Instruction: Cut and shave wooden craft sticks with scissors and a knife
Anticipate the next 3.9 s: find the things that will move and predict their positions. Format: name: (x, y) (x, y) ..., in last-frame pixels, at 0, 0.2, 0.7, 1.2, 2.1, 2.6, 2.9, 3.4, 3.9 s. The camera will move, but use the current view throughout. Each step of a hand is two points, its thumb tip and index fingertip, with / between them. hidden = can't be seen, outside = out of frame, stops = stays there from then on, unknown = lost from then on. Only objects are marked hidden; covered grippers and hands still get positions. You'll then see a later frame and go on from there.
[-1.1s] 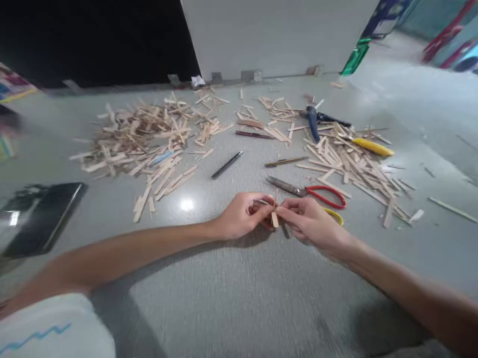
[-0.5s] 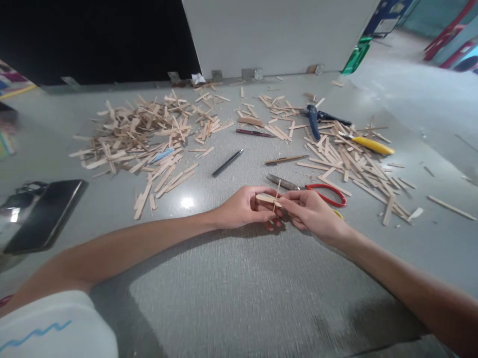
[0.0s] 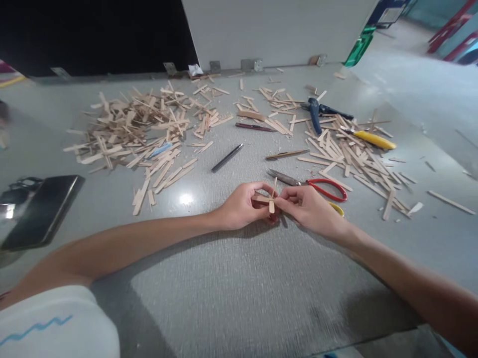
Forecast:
cross of interlocked craft sticks: (272, 201) (273, 196) (277, 191) (279, 191) (276, 190) (276, 189) (275, 188) (276, 187) (279, 190)
short notched craft stick: (265, 200) (266, 194) (275, 192) (274, 191) hidden hidden hidden hidden hidden
left hand: (290, 213)/(275, 201) (290, 208)/(280, 198) (289, 211)/(289, 194) (288, 211)/(280, 204) (285, 202)/(275, 178) (287, 199)/(278, 181) (286, 195)/(273, 173) (284, 193)/(273, 172) (285, 195)/(277, 189)
right hand: (266, 202)/(277, 213) (268, 198)/(281, 210) (273, 192)/(284, 205) (276, 191)/(287, 205) (286, 195)/(282, 203) (286, 195)/(281, 203) (286, 194)/(278, 199) (286, 192)/(284, 198) (276, 194)/(280, 197)

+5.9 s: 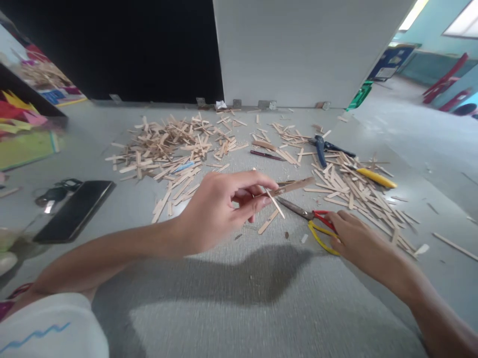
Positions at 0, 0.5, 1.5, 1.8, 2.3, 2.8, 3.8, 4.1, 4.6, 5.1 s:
cross of interlocked craft sticks: (273, 197) (273, 199) (291, 231) (291, 232) (295, 242) (295, 238) (280, 207) (284, 223) (286, 219) (287, 220)
red and yellow handled scissors: (309, 216) (308, 225) (303, 257) (303, 256) (307, 268) (309, 268) (304, 211) stops
left hand: (272, 199)/(278, 198) (274, 205)/(273, 203) (280, 239)/(289, 239) (282, 239)/(291, 238) (282, 245)/(295, 246) (284, 243)/(292, 246) (286, 212)/(281, 185) (297, 232)/(278, 192) (295, 231)/(286, 204) (297, 234)/(291, 220)

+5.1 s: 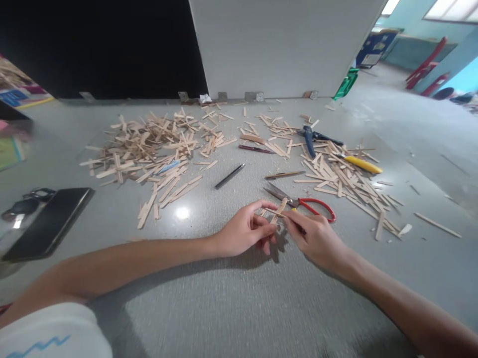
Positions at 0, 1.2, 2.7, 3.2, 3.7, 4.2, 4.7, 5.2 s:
cross of interlocked craft sticks: (278, 213) (255, 184) (273, 207) (273, 206) (274, 208) (277, 214) (276, 218) (275, 220)
short notched craft stick: (264, 213) (263, 226) (291, 203) (286, 198) (282, 201) (276, 213) (276, 220) (272, 219)
left hand: (288, 226)/(282, 213) (260, 191)/(259, 179) (282, 220)/(277, 208) (283, 219)/(279, 211) (285, 224)/(280, 213) (287, 232)/(281, 227) (286, 234)/(288, 226) (288, 232)/(281, 229)
right hand: (286, 217)/(276, 222) (272, 225)/(267, 228) (295, 208)/(290, 213) (295, 209)/(290, 213) (289, 215)/(288, 217) (275, 221)/(281, 220) (272, 224)/(279, 229) (271, 225)/(278, 227)

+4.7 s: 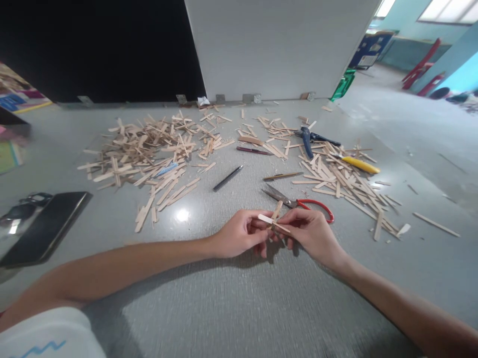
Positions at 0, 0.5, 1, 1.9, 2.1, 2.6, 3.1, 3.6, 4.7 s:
left hand: (283, 235)/(286, 227) (286, 234)/(279, 230) (281, 222)/(281, 225) (281, 223)/(274, 223) (282, 225)/(274, 227) (280, 225)/(276, 226) (283, 229)/(276, 224) (279, 223)/(271, 225) (273, 209)/(266, 216)
right hand: (270, 225)/(277, 231) (269, 227)/(276, 229) (267, 227)/(277, 231) (291, 213)/(284, 206) (284, 217)/(281, 205) (278, 221)/(275, 205) (280, 218)/(280, 212) (281, 224)/(274, 221) (278, 221)/(275, 208)

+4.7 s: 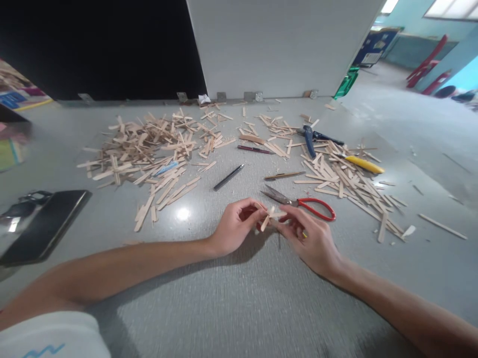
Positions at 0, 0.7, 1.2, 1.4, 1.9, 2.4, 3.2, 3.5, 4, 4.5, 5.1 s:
cross of interlocked craft sticks: (268, 218) (269, 215) (270, 206) (269, 205) (258, 207) (241, 210) (244, 212) (242, 212) (241, 211) (239, 216) (184, 156)
short notched craft stick: (268, 218) (269, 215) (270, 206) (269, 205) (258, 207) (241, 210) (244, 212) (242, 212) (241, 211) (239, 216) (184, 156)
left hand: (274, 210)/(267, 217) (272, 207)/(260, 209) (274, 210)/(269, 208) (261, 200)/(267, 203) (259, 214)/(259, 202) (242, 211)/(236, 214) (242, 215)/(247, 221) (244, 217)/(249, 220) (244, 217)/(242, 206) (245, 216)/(242, 225) (181, 162)/(189, 169)
right hand: (279, 221)/(277, 208) (281, 219)/(279, 227) (283, 210)/(282, 217) (282, 211)/(280, 217) (270, 216)/(267, 220) (256, 217)/(253, 222) (258, 217)/(247, 215) (260, 217)/(245, 213) (262, 214)/(246, 212) (260, 214)/(247, 214) (262, 211)/(257, 191)

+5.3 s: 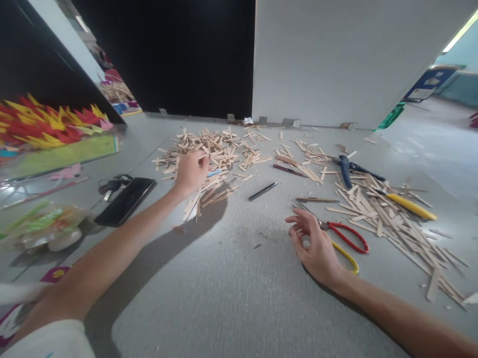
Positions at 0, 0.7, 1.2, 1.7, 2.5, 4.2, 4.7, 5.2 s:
black pen: (263, 191) (263, 191) (263, 191) (263, 191) (262, 189) (276, 165) stops
thin wooden stick: hidden hidden hidden hidden (276, 308) (260, 184) (221, 229) hidden
left hand: (206, 157)/(211, 164) (213, 174)/(220, 173) (198, 175)/(207, 166) (218, 170)/(220, 175) (233, 201)/(256, 193) (229, 171)/(237, 171) (276, 275)/(282, 270) (265, 212)/(284, 195)
right hand: (293, 230)/(290, 213) (291, 233)/(281, 227) unknown

